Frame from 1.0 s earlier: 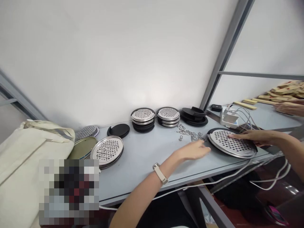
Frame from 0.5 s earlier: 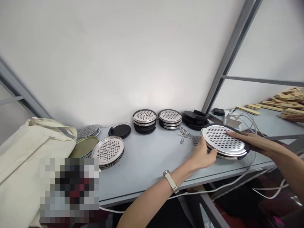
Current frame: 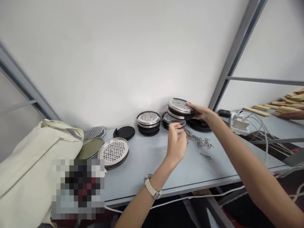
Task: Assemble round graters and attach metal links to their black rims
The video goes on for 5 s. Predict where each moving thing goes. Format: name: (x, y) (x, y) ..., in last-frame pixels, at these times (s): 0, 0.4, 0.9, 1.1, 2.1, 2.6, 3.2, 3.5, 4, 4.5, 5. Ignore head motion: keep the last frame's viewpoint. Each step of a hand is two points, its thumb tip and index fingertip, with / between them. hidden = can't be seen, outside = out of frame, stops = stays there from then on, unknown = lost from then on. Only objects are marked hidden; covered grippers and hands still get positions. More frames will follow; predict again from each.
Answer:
assembled steel grater with black rim: (192, 122) (175, 112) stops
round gold metal base: (89, 149) (89, 149) (89, 149) (89, 149) (92, 147) (96, 135) (156, 160) stops
left hand: (183, 131)/(180, 125) (170, 141)/(170, 136) (154, 147)/(159, 145) (113, 135)/(113, 130) (95, 154)/(95, 155) (98, 146)/(100, 144) (153, 175)/(156, 174) (105, 133)/(106, 132) (97, 137)/(96, 137) (96, 135)/(93, 135) (95, 130)/(94, 131)

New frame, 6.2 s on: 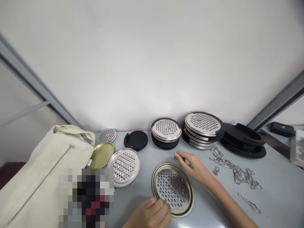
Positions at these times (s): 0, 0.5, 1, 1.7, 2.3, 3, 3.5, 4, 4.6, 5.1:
round gold metal base: (173, 189) (173, 189) (173, 189) (171, 189) (163, 181) (165, 184) (164, 187) (162, 190) stops
thin perforated metal insert disc: (172, 191) (170, 188) (170, 188) (167, 186) (160, 177) (162, 180) (161, 182) (161, 182) (162, 180) (162, 179)
left hand: (167, 210)/(168, 208) (165, 203)/(167, 207) (154, 187)/(154, 186) (152, 183)/(155, 183) (147, 183)/(146, 176) (172, 209)/(171, 207) (187, 210)/(182, 195) (177, 204)/(166, 170) (173, 200)/(164, 169) (171, 200)/(164, 168)
right hand: (176, 156)/(179, 163) (167, 175)/(165, 174) (164, 187)/(160, 180) (164, 177)/(160, 173) (172, 165)/(168, 163) (173, 164)/(170, 160) (168, 164)/(164, 164) (164, 164)/(161, 166) (167, 172)/(165, 172) (168, 168)/(166, 168)

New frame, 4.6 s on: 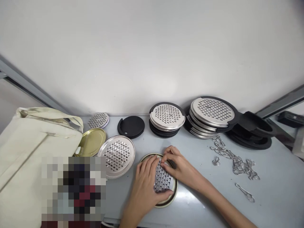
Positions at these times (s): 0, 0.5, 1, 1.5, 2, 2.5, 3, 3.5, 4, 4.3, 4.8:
round gold metal base: (158, 181) (159, 181) (159, 182) (158, 183) (157, 183) (158, 183) (157, 183) (158, 183) (158, 182) (159, 180) (160, 175)
left hand: (168, 191)/(161, 160) (167, 191)/(162, 160) (170, 197)/(162, 160) (170, 190)/(166, 162) (170, 191)/(166, 165) (170, 190)/(167, 167) (172, 189)/(167, 167) (174, 189)/(167, 166) (174, 186)/(166, 163) (153, 183)/(150, 168) (144, 179)/(141, 173)
right hand: (164, 163)/(162, 164) (166, 160)/(164, 160) (167, 163)/(164, 159) (167, 163)/(164, 161) (166, 164)/(165, 162) (167, 163)/(165, 162) (168, 163)/(165, 162) (168, 163)/(165, 161) (168, 162)/(165, 161) (167, 158)/(165, 158) (163, 167)/(161, 151)

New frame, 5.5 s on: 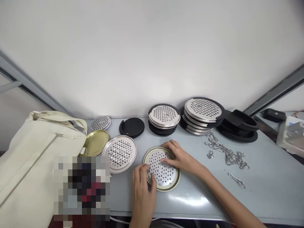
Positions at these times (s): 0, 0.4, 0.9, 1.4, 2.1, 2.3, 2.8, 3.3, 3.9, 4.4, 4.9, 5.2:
perforated silver lid: (119, 153) (119, 153) (119, 153) (119, 153) (118, 155) (119, 154) (119, 154) (119, 154) (116, 146) (163, 166) (163, 168) (164, 170)
left hand: (151, 175)/(151, 167) (156, 175)/(160, 169) (137, 165)/(140, 158) (101, 155)/(100, 153) (102, 151)/(101, 152) (105, 150)/(103, 152) (106, 149)/(104, 149) (106, 149)/(103, 149) (107, 151)/(106, 146) (169, 199)/(173, 195) (167, 196)/(170, 193) (165, 199)/(169, 195)
right hand: (163, 159)/(162, 148) (171, 145)/(169, 149) (170, 151)/(169, 153) (171, 150)/(170, 152) (171, 150)/(170, 152) (171, 150)/(170, 152) (171, 150)/(170, 152) (171, 150)/(170, 152) (170, 146)/(170, 149) (175, 149)/(177, 154) (176, 155)/(180, 158) (173, 152)/(185, 159)

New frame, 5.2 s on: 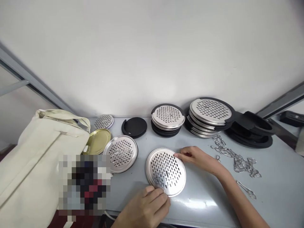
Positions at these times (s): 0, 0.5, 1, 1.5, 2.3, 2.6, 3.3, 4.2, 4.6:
round gold metal base: hidden hidden hidden hidden (166, 173) (159, 163) (161, 165) (168, 160) (169, 160)
perforated silver lid: (166, 172) (166, 172) (165, 172) (166, 171) (166, 172) (159, 162) (160, 164) (168, 157) (168, 158)
left hand: (165, 204)/(170, 200) (152, 177)/(148, 166) (153, 175)/(147, 163) (153, 176)/(148, 164) (153, 175)/(152, 170) (146, 168)/(145, 161) (155, 177)/(156, 172) (121, 126)/(119, 127) (125, 122)/(122, 124)
right hand: (176, 155)/(188, 163) (176, 156)/(182, 160) (174, 155)/(179, 160) (175, 160)/(179, 161) (175, 156)/(174, 156) (174, 164)/(173, 170) (173, 154)/(173, 163) (178, 144)/(174, 150) (179, 145)/(180, 152)

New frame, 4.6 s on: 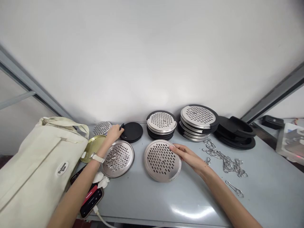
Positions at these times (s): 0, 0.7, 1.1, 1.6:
round gold metal base: (162, 162) (188, 187) (177, 188) (172, 182)
perforated silver lid: (162, 161) (189, 186) (177, 186) (172, 180)
round black plastic holder: (131, 132) (145, 169) (158, 178) (160, 177)
left hand: (123, 128)/(119, 131) (145, 150)/(146, 149) (153, 158)/(153, 158) (147, 176)/(146, 162)
right hand: (170, 147)/(172, 155) (181, 154)/(181, 162) (176, 164)/(185, 170) (178, 163)/(176, 162)

